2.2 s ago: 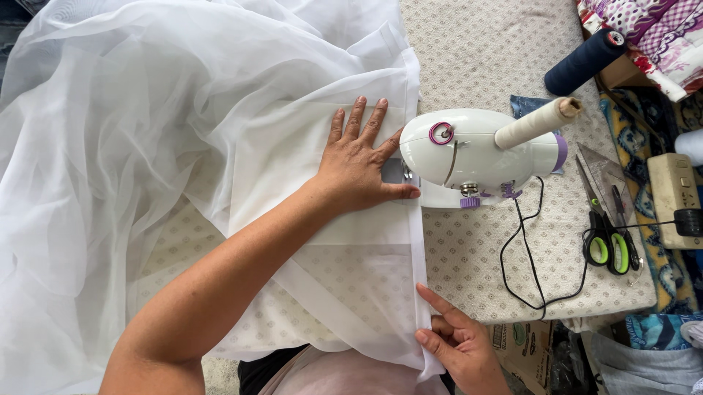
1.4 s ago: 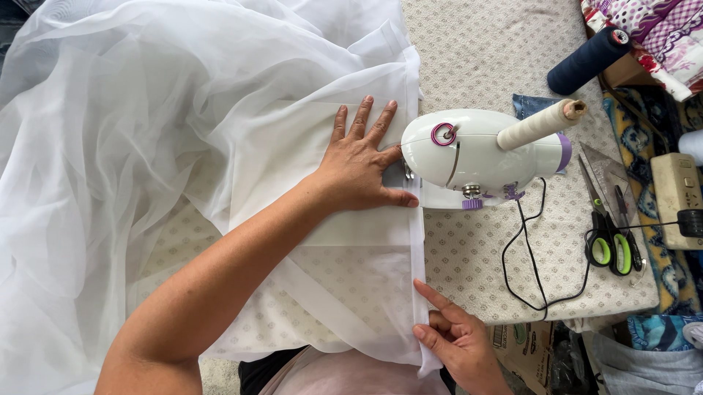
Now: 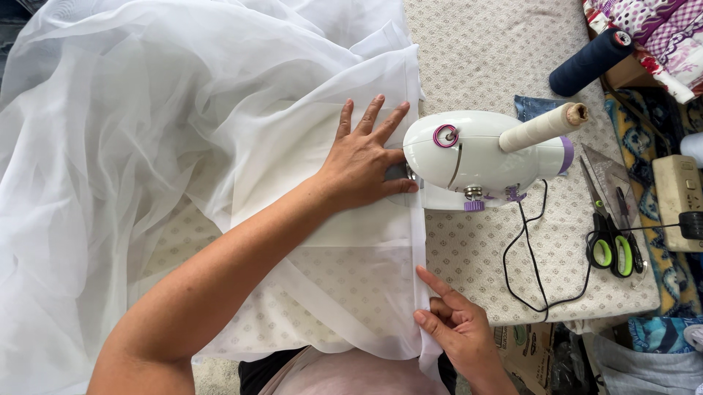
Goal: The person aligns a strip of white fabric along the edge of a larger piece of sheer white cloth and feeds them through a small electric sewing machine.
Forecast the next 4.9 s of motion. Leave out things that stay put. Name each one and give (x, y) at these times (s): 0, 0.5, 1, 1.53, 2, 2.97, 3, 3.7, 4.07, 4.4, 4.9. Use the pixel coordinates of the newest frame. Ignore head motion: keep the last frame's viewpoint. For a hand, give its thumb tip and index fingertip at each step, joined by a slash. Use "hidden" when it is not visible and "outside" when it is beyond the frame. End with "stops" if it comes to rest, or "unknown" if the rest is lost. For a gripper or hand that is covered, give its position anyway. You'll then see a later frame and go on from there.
left hand: (418, 191)/(418, 155) (419, 207)/(412, 145) (419, 200)/(416, 136) (418, 197)/(421, 140) (419, 209)/(414, 149) (417, 195)/(420, 133) (417, 194)/(422, 133) (414, 208)/(412, 145) (416, 204)/(414, 139) (415, 201)/(415, 136) (416, 196)/(413, 131)
right hand: (417, 316)/(421, 273) (417, 309)/(422, 267) (415, 304)/(420, 263) (412, 300)/(419, 258) (409, 294)/(417, 250) (411, 282)/(418, 241) (411, 282)/(418, 240) (408, 275)/(416, 234) (409, 271)/(417, 230) (411, 267)/(420, 226) (412, 262)/(419, 223)

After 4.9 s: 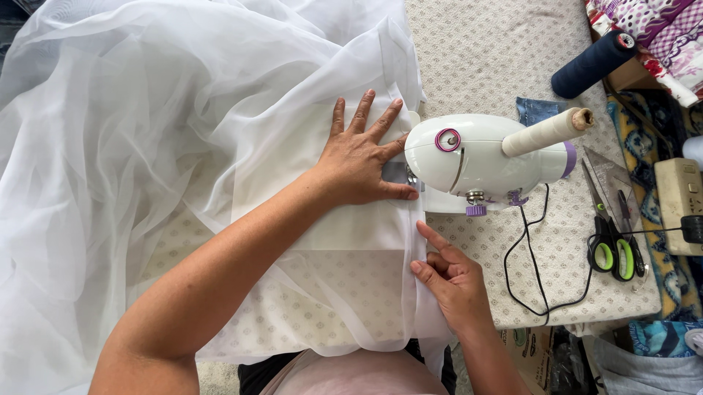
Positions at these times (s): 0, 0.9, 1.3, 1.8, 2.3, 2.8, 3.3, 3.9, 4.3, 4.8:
sheer white cloth: (211, 165) (203, 165) (210, 164) (208, 160) (203, 164) (216, 155) (231, 154) (234, 160) (241, 161) (245, 153)
left hand: (417, 200)/(414, 134) (411, 248)/(429, 213) (402, 264)/(423, 218) (400, 267)/(423, 220) (396, 270)/(421, 222) (412, 304)/(428, 271) (509, 375)/(513, 371) (428, 296)/(438, 280) (495, 275)/(496, 276) (495, 268)/(500, 275)
right hand: (413, 267)/(420, 227) (410, 280)/(413, 252) (609, 162)/(582, 152) (576, 171)/(578, 157) (562, 206)/(588, 195) (466, 365)/(465, 331) (547, 373)/(531, 332) (468, 266)/(478, 240) (516, 284)/(515, 264) (535, 251)/(509, 242)

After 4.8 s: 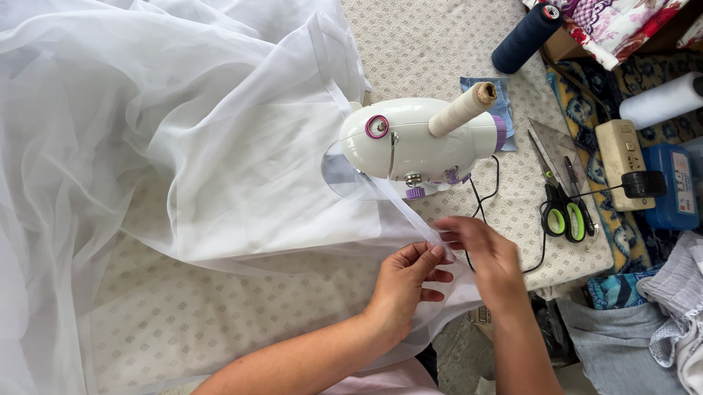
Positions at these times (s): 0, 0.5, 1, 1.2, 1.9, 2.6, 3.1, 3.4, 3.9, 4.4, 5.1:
sheer white cloth: (170, 165) (159, 170) (136, 175) (125, 173) (132, 147) (166, 106) (159, 107) (141, 138) (145, 151) (149, 150) (157, 145)
left hand: (438, 248)/(444, 254) (405, 286)/(413, 271) (124, 210)/(79, 177) (98, 168)/(89, 161) (182, 11)/(180, 5) outside (307, 124)/(299, 129) (272, 260)/(279, 201) (254, 275)/(253, 237) (369, 253)/(402, 243) (390, 268)/(391, 269)
right hand: (469, 226)/(448, 221) (428, 232)/(428, 226) (399, 251)/(404, 244) (386, 253)/(391, 246) (363, 260)/(365, 256) (366, 257)/(370, 253) (383, 253)/(385, 249) (391, 257)/(401, 238) (393, 274)/(392, 258) (393, 295)/(394, 278) (389, 286)/(408, 262)

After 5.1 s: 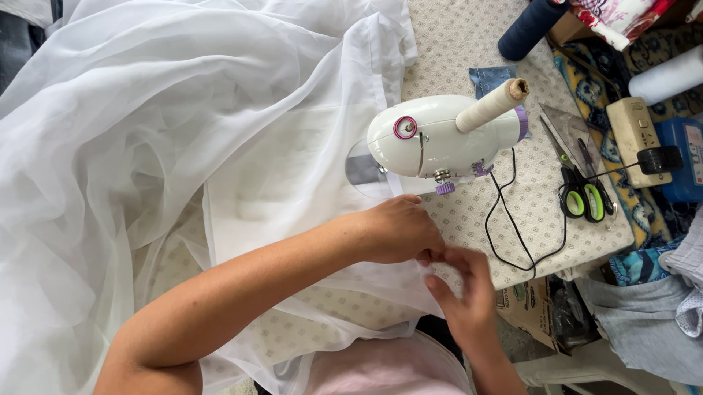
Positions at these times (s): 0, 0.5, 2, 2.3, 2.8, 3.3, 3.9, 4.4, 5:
sheer white cloth: (196, 159) (191, 163) (191, 162) (193, 167) (199, 176) (199, 181) (200, 169) (194, 174) (191, 178)
left hand: (425, 261)/(426, 262) (367, 234)/(387, 212) (384, 248)/(407, 215) (378, 217)/(386, 185) (395, 205)/(381, 171) (410, 250)/(410, 247) (413, 252)/(411, 249) (404, 248)/(402, 251) (377, 179)/(359, 126)
right hand: (427, 279)/(443, 254) (426, 270)/(434, 249) (405, 280)/(404, 255) (405, 278)/(407, 258) (413, 280)/(407, 258) (421, 286)/(411, 257) (452, 374)/(436, 354) (411, 259)/(421, 250) (403, 261)/(413, 243)

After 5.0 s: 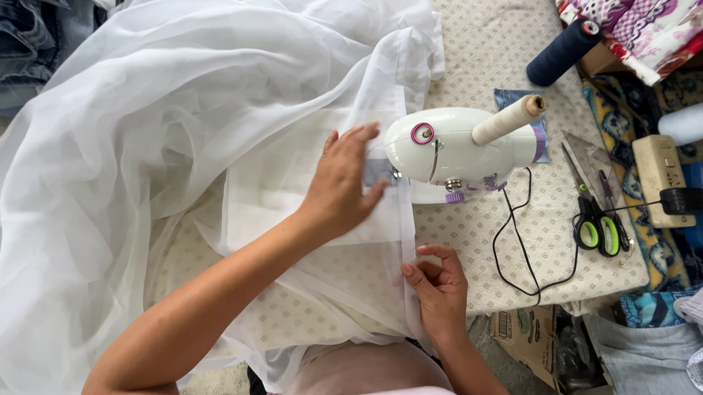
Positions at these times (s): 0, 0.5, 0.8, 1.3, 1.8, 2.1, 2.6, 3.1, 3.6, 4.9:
left hand: (388, 182)/(376, 129) (406, 212)/(396, 152) (408, 206)/(398, 145) (404, 207)/(392, 144) (402, 203)/(390, 140) (402, 202)/(388, 138) (401, 197)/(389, 136) (403, 200)/(394, 142) (404, 195)/(396, 136) (397, 200)/(394, 144)
right hand: (406, 268)/(417, 252) (396, 271)/(401, 244) (396, 269)/(400, 242) (395, 267)/(403, 223) (395, 262)/(403, 221) (385, 255)/(398, 218) (380, 255)/(396, 217) (378, 253)/(396, 214) (378, 250)/(397, 210) (377, 256)/(397, 214)

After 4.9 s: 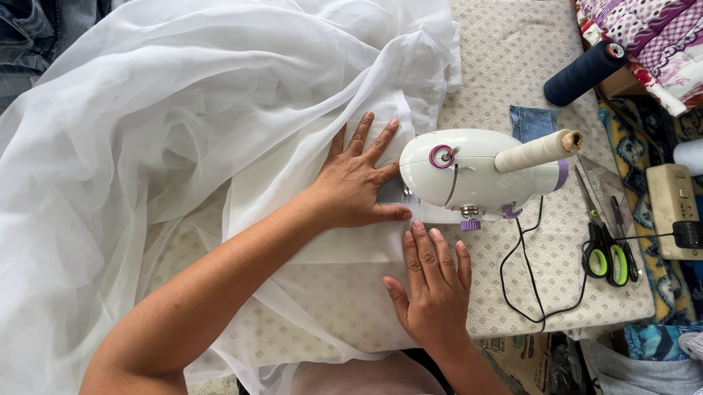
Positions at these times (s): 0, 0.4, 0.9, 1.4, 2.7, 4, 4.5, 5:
sheer white cloth: (220, 167) (220, 168) (218, 168) (216, 165) hidden (294, 162) (311, 165) (312, 174)
purple sewing machine handwheel: (561, 173) (561, 173) (561, 173) (561, 173) (563, 179) (672, 213) stops
right hand: (386, 276)/(410, 233) (386, 273)/(410, 230) (386, 266)/(410, 224) (387, 264)/(410, 223) (546, 196)/(569, 183) outside outside outside

